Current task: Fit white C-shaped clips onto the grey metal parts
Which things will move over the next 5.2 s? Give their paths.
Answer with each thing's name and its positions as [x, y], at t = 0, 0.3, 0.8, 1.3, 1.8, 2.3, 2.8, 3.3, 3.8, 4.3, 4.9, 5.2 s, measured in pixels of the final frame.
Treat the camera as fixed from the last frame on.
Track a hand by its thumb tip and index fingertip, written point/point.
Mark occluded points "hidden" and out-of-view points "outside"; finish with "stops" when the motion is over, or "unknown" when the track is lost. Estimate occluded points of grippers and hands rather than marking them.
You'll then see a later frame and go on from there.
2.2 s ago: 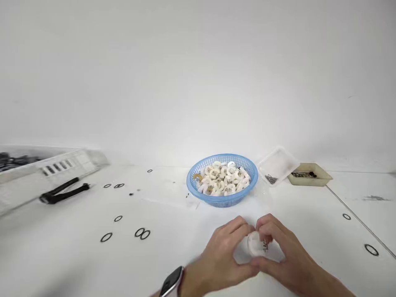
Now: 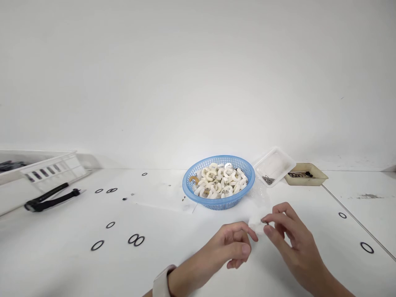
white C-shaped clip with metal tab: [257, 225] [266, 206] [254, 231] [248, 237] [247, 242] [248, 243] [247, 242] [247, 241] [246, 237] [246, 233] stops
left hand: [252, 250]/[257, 243] [252, 247]/[257, 243] [249, 229]/[257, 253] [251, 244]/[255, 255] [254, 257]/[253, 239] [253, 263]/[252, 244] [254, 253]/[253, 248] [256, 252]/[252, 249] [253, 243]/[250, 246] [254, 239]/[252, 243] stops
right hand: [269, 225]/[263, 225] [273, 203]/[267, 211] [263, 227]/[258, 230] [258, 244]/[256, 244] [257, 256]/[250, 249] [257, 256]/[254, 253] [256, 254]/[253, 253] [257, 252]/[254, 251] [258, 246]/[254, 243] [256, 244]/[256, 241] [256, 242]/[255, 243] [255, 242]/[253, 247]

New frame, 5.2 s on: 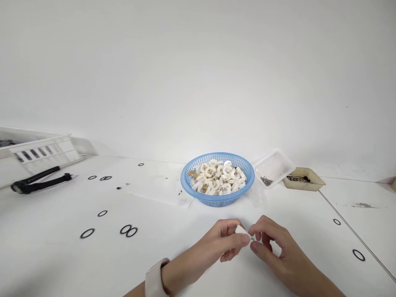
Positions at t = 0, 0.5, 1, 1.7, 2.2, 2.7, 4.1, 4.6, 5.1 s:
white C-shaped clip with metal tab: [243, 233] [244, 233] [256, 219] [262, 215] [258, 218] [255, 220] [261, 231] [259, 230] [256, 230]
left hand: [251, 236]/[249, 244] [249, 230]/[243, 247] [244, 235]/[253, 228] [245, 252]/[258, 222] [242, 237]/[256, 219] [232, 219]/[255, 220] [236, 223]/[256, 233] [236, 224]/[256, 232] [234, 221]/[256, 229]
right hand: [252, 243]/[249, 247] [250, 248]/[255, 252] [254, 231]/[261, 236] [258, 225]/[260, 227] [259, 226]/[255, 220] [259, 230]/[256, 214] [263, 235]/[253, 222] [261, 235]/[252, 221] [259, 237]/[252, 219]

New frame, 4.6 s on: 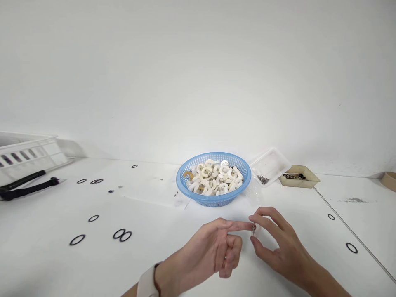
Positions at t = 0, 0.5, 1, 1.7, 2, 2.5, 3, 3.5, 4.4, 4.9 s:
white C-shaped clip with metal tab: [256, 229] [253, 228] [255, 223] [248, 217] [250, 218] [254, 224] [251, 224] [254, 227] [251, 232] [252, 236]
left hand: [233, 223]/[253, 230] [231, 220]/[253, 227] [227, 215]/[253, 224] [225, 212]/[251, 216] [226, 212]/[251, 217] [229, 220]/[254, 227] [228, 218]/[252, 224] [236, 238]/[258, 229] [241, 266]/[262, 232] [241, 273]/[265, 234]
right hand: [259, 233]/[249, 220] [256, 235]/[250, 218] [259, 235]/[250, 222] [259, 230]/[252, 213] [258, 232]/[253, 210] [256, 231]/[251, 215] [256, 235]/[252, 212] [256, 233]/[251, 216] [253, 241]/[248, 218] [254, 243]/[249, 215]

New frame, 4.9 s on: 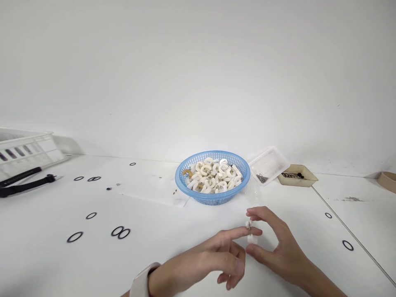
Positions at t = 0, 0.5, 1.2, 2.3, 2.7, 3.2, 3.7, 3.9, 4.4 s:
right hand: [252, 240]/[248, 213] [254, 243]/[250, 226] [255, 242]/[249, 224] [256, 245]/[249, 225] [257, 242]/[250, 226] [257, 243]/[250, 226] [256, 243]/[249, 216] [253, 252]/[245, 217] [249, 248]/[246, 221]

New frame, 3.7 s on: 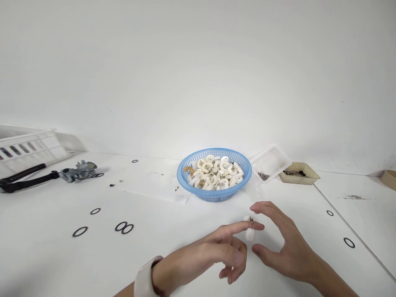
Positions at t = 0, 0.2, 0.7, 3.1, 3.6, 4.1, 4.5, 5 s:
white C-shaped clip with metal tab: [249, 229] [253, 229] [250, 230] [258, 220] [278, 208] [274, 219] [265, 224] [271, 216]
grey metal carburetor body: [79, 172] [79, 172] [79, 172] [113, 163] [249, 274] [283, 259] [278, 254] [298, 262]
left hand: [241, 263]/[265, 227] [240, 265]/[265, 229] [241, 267]/[267, 232] [115, 156]/[110, 153] [212, 246]/[214, 250] [242, 237]/[243, 241] [240, 234]/[242, 236] [261, 236]/[253, 237]
right hand: [258, 239]/[251, 212] [254, 248]/[247, 214] [251, 244]/[248, 218] [255, 228]/[255, 212] [270, 212]/[267, 197] [273, 230]/[266, 214] [263, 236]/[261, 221] [268, 227]/[265, 213]

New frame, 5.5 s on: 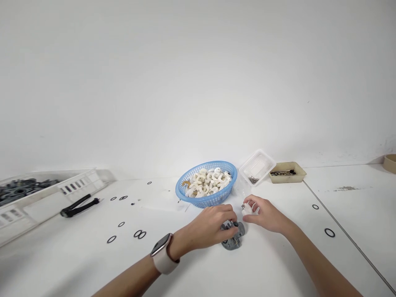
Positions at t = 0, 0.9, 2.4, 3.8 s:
white C-shaped clip with metal tab: [248, 210] [250, 208] [250, 204] [228, 225]
grey metal carburetor body: [233, 235] [231, 233] [227, 225] [226, 229]
left hand: [237, 227]/[234, 228] [228, 242]/[223, 229] [227, 235]/[224, 222] [225, 244]/[222, 225]
right hand: [245, 218]/[244, 208] [246, 217]/[245, 206] [242, 209]/[243, 201] [230, 222]/[227, 206]

